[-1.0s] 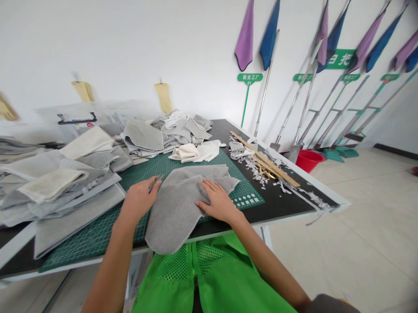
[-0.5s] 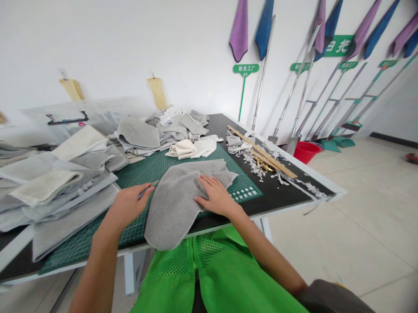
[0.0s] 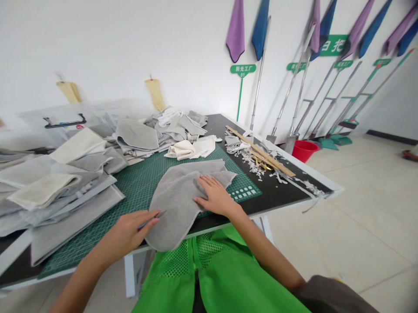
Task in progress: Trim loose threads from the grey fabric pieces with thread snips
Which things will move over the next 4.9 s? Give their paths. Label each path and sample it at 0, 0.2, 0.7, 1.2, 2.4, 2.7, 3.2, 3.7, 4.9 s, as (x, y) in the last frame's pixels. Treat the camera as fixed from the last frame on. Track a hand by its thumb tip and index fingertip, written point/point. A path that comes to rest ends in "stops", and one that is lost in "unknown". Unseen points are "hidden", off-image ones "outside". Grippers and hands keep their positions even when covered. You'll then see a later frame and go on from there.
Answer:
blue-handled thread snips: (151, 221) (153, 221) (163, 226) (169, 226) (203, 181) (216, 168) (188, 167) (152, 183) (209, 170)
curved grey fabric piece: (184, 196) (184, 196) (184, 196) (184, 196) (191, 197) (193, 196) (187, 196) (186, 196) (192, 196)
left hand: (155, 221)/(161, 212) (158, 226)/(164, 213) (165, 232)/(173, 218) (176, 231)/(183, 216) (208, 184)/(208, 180) (218, 171)/(216, 167) (189, 166)/(187, 166) (157, 187)/(157, 182) (211, 172)/(207, 170)
right hand: (195, 199)/(197, 178) (195, 199)/(197, 178) (195, 199)/(197, 178) (195, 199)/(197, 178) (234, 166)/(230, 161) (229, 169)/(226, 164) (226, 172)/(223, 165) (228, 171)/(225, 163) (228, 170)/(227, 160)

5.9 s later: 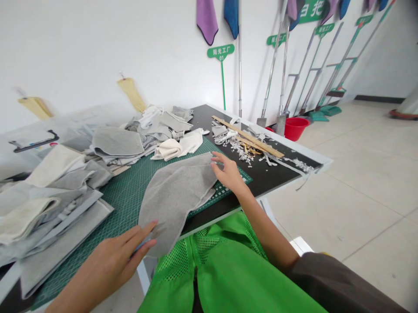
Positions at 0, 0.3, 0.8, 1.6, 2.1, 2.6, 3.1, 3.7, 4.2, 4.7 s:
blue-handled thread snips: (148, 239) (185, 195) (177, 158) (156, 223) (194, 171) (168, 162) (156, 208) (193, 174) (152, 170) (147, 201)
left hand: (151, 246)/(160, 223) (184, 200)/(186, 191) (180, 161)/(177, 158) (156, 234)/(164, 216) (196, 178)/(194, 168) (170, 167)/(168, 162) (155, 218)/(160, 204) (193, 181)/(192, 171) (157, 173)/(155, 169) (145, 212)/(148, 202)

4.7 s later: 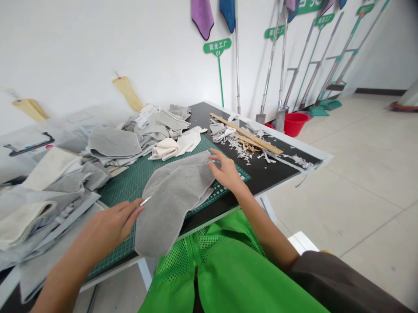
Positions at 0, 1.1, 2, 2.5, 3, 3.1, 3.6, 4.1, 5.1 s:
blue-handled thread snips: (142, 203) (168, 168) (181, 189) (165, 172) (146, 210) (144, 225) (176, 184) (161, 174) (176, 198)
left hand: (141, 214)/(144, 204) (171, 171)/(169, 167) (182, 196)/(183, 188) (166, 176)/(164, 174) (144, 222)/(149, 207) (147, 232)/(154, 211) (176, 190)/(176, 180) (162, 176)/(159, 174) (177, 206)/(179, 190)

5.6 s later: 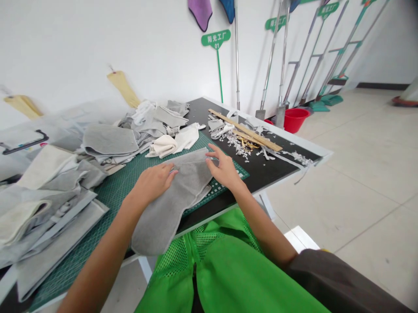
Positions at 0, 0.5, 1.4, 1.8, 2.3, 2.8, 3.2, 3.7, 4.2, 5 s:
blue-handled thread snips: (174, 170) (154, 203) (177, 170) (156, 185) (178, 207) (159, 183) (115, 183) (137, 181) stops
left hand: (176, 173)/(174, 166) (156, 210)/(157, 198) (177, 173)/(176, 170) (158, 190)/(157, 183) (174, 217)/(178, 206) (163, 188)/(163, 177) (122, 184)/(126, 174) (142, 180)/(146, 178) stops
right hand: (208, 160)/(208, 145) (207, 161)/(207, 145) (208, 161)/(207, 145) (208, 161)/(207, 145) (208, 161)/(208, 145) (208, 161)/(208, 145) (208, 161)/(208, 146) (206, 162)/(206, 149) (204, 165)/(204, 154) (202, 176)/(198, 165)

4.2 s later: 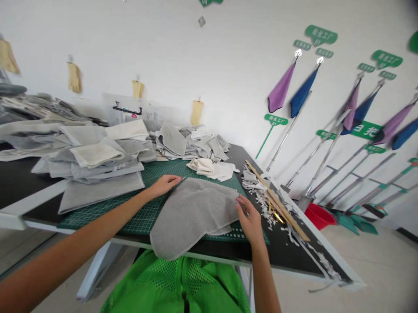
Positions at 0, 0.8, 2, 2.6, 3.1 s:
right hand: (237, 205)/(239, 195) (229, 213)/(229, 201) (219, 208)/(219, 185) (217, 205)/(220, 203) (218, 201)/(222, 204)

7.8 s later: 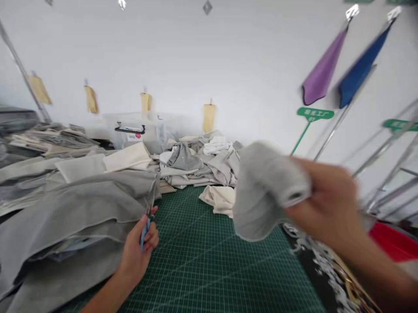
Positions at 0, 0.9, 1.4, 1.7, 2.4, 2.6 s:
blue-handled thread snips: (147, 224) (181, 270) (193, 261) (193, 258) (194, 261) (195, 261)
folded rectangular grey fabric piece: (265, 190) outside (196, 294) stops
left hand: (149, 216)/(157, 211) (194, 275)/(198, 258) (204, 271)/(205, 253) (203, 269)/(203, 251) (204, 271)/(205, 255) (204, 273)/(204, 252)
right hand: (265, 194)/(252, 191) (231, 268)/(229, 248) (225, 281)/(225, 256) (226, 280)/(224, 259) stops

